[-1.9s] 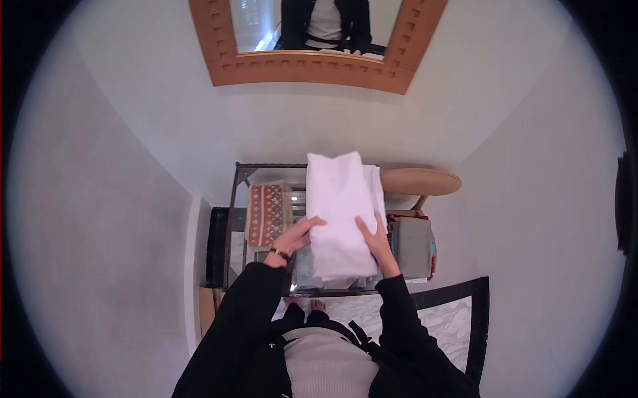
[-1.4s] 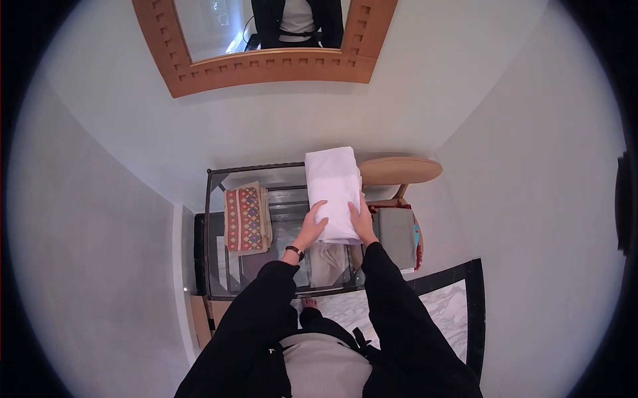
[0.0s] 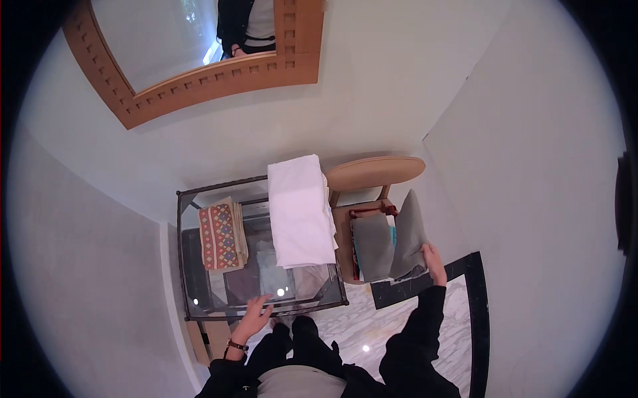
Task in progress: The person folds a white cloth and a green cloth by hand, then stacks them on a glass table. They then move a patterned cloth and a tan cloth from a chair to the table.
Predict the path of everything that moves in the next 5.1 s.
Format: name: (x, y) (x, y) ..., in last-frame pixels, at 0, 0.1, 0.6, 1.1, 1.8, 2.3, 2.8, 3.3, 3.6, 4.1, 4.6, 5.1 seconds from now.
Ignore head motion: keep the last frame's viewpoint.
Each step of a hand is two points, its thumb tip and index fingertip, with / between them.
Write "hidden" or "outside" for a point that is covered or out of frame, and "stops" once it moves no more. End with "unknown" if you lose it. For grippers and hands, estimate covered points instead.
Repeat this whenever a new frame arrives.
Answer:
gray-green garment with elastic waist: (409, 237) (407, 242) (245, 329) (225, 369) (213, 369) (202, 372) outside outside outside outside outside outside
left hand: (271, 309)/(271, 296) (285, 310)/(290, 300) (240, 327)/(224, 292) (225, 376)/(212, 346) (168, 348)/(170, 356) (191, 354)/(193, 335) (207, 384)/(199, 366) (152, 396)/(150, 389) outside/(124, 393) outside unknown
right hand: (421, 247)/(418, 250) (426, 254)/(422, 257) (304, 331)/(306, 301) (249, 360)/(246, 342) (282, 359)/(286, 338) (226, 381)/(220, 360) (217, 379)/(213, 365) (221, 384)/(223, 372) (211, 379)/(200, 372) (209, 362)/(196, 357) outside (197, 392)/outside

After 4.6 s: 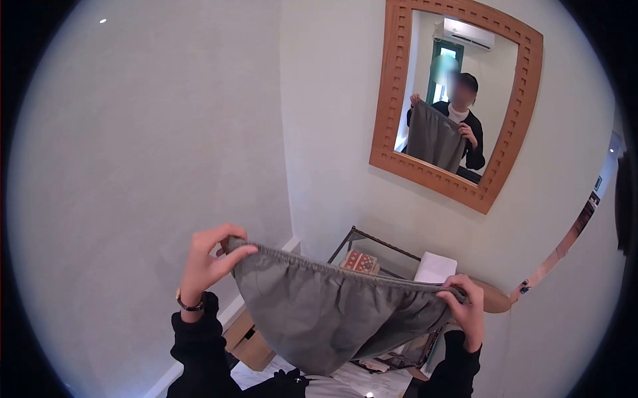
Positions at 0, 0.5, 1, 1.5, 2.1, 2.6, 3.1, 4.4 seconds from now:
gray-green garment with elastic waist: (329, 310) (356, 286) (375, 320) (398, 321) (365, 340) (351, 341) (374, 340) (417, 295)
left hand: (254, 248)/(242, 241) (236, 175)/(232, 172) (231, 255)/(234, 237) (305, 314)/(340, 309) (389, 321)/(402, 310) (383, 331)/(390, 315) (372, 338)/(375, 314) (392, 245)/(389, 227)
right hand: (437, 294)/(447, 287) (488, 250)/(496, 242) (494, 302)/(494, 293) (456, 243)/(454, 241) (390, 290)/(387, 284) (396, 317)/(386, 306) (409, 322)/(405, 311) (472, 269)/(475, 253)

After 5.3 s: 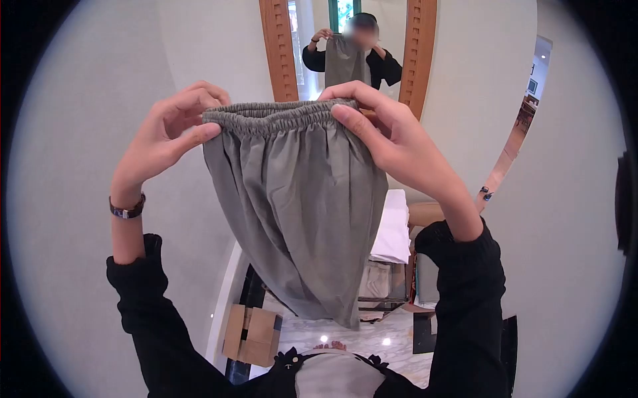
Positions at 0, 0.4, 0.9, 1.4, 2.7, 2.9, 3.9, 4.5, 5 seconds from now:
gray-green garment with elastic waist: (299, 204) (294, 214) (288, 244) (281, 245) (182, 230) (198, 227) (321, 250) (320, 262) (378, 274)
left hand: (219, 127)/(221, 118) (242, 136)/(243, 99) (303, 196)/(278, 170) (296, 201)/(277, 166) unknown
right hand: (337, 113)/(325, 104) (307, 139)/(308, 111) (314, 173)/(320, 149) (305, 249)/(305, 225) (331, 325)/(335, 317) (349, 320)/(352, 316) (487, 259)/(485, 260) (452, 251)/(453, 250) (404, 223)/(404, 225)

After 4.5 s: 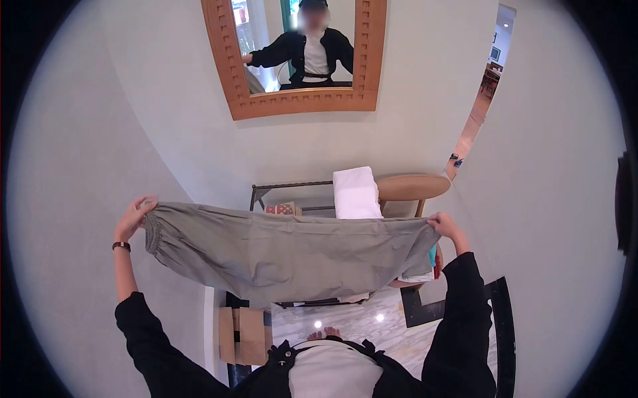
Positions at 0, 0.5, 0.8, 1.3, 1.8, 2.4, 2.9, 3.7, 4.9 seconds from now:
gray-green garment with elastic waist: (289, 254) (344, 262) (348, 272) (352, 273) (366, 265) (383, 241) (410, 239) (372, 244) (312, 244)
left hand: (153, 201)/(155, 205) (285, 251)/(304, 228) (351, 254)/(354, 236) (350, 243)/(340, 230) (342, 286)/(329, 266) (274, 285)/(265, 280) (303, 296)/(305, 285) (247, 293)/(236, 277) (203, 207)/(195, 200)
right hand: (427, 223)/(428, 222) (366, 203)/(368, 205) (360, 234)/(352, 229) (367, 227)/(350, 206) (396, 227)/(385, 179) (491, 170)/(497, 144) (497, 166)/(500, 140) (502, 170)/(504, 153) (418, 195)/(423, 195)

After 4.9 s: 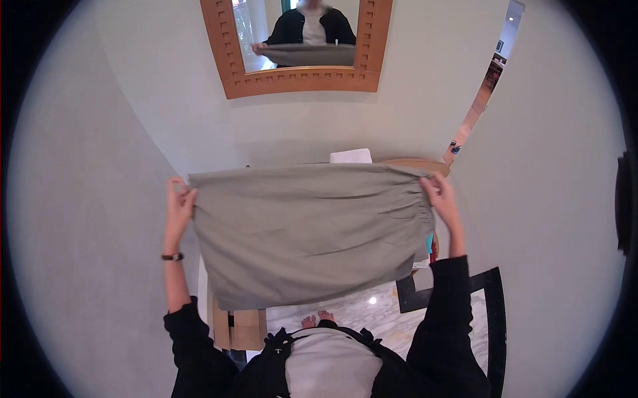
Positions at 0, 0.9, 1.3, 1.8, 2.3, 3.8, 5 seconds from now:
gray-green garment with elastic waist: (309, 231) (327, 221) (322, 240) (332, 243) (331, 233) (303, 248) (303, 231)
left hand: (194, 192)/(185, 184) (316, 226)/(318, 197) (344, 248)/(344, 203) (310, 244)/(268, 188) (292, 247)/(289, 222) (269, 269)/(279, 254) (265, 232)/(263, 234)
right hand: (421, 183)/(426, 182) (335, 204)/(353, 198) (343, 223)/(345, 203) (353, 221)/(353, 202) (380, 195)/(377, 183) (342, 266)/(323, 257) (331, 226)/(338, 236)

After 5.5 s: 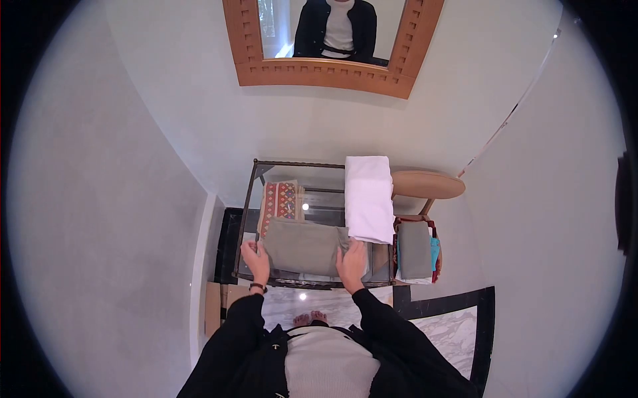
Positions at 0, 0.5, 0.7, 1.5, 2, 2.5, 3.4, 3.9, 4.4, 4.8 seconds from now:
gray-green garment with elastic waist: (306, 247) (296, 250) (296, 261) (299, 257) (320, 186) stops
folded gray-green cloth: (415, 250) (415, 250) (415, 250) (415, 250) (415, 250) (415, 250) (415, 250) (416, 244) (422, 236) (441, 243)
left hand: (257, 242)/(257, 246) (301, 267)/(307, 274) (294, 269)/(295, 267) (272, 263)/(282, 260) (257, 293)/(271, 290) (266, 303)/(276, 301) (275, 313)/(282, 313) (271, 320)/(277, 322) (277, 318)/(282, 320) (327, 296)/(340, 299)
right hand: (337, 249)/(347, 241) (314, 246)/(322, 234) (310, 257)/(321, 256) (312, 249)/(310, 246) (328, 191)/(333, 183) (328, 204)/(339, 186) (333, 214)/(334, 199) (407, 263)/(417, 252) (427, 256)/(431, 248) (456, 252)/(459, 241)

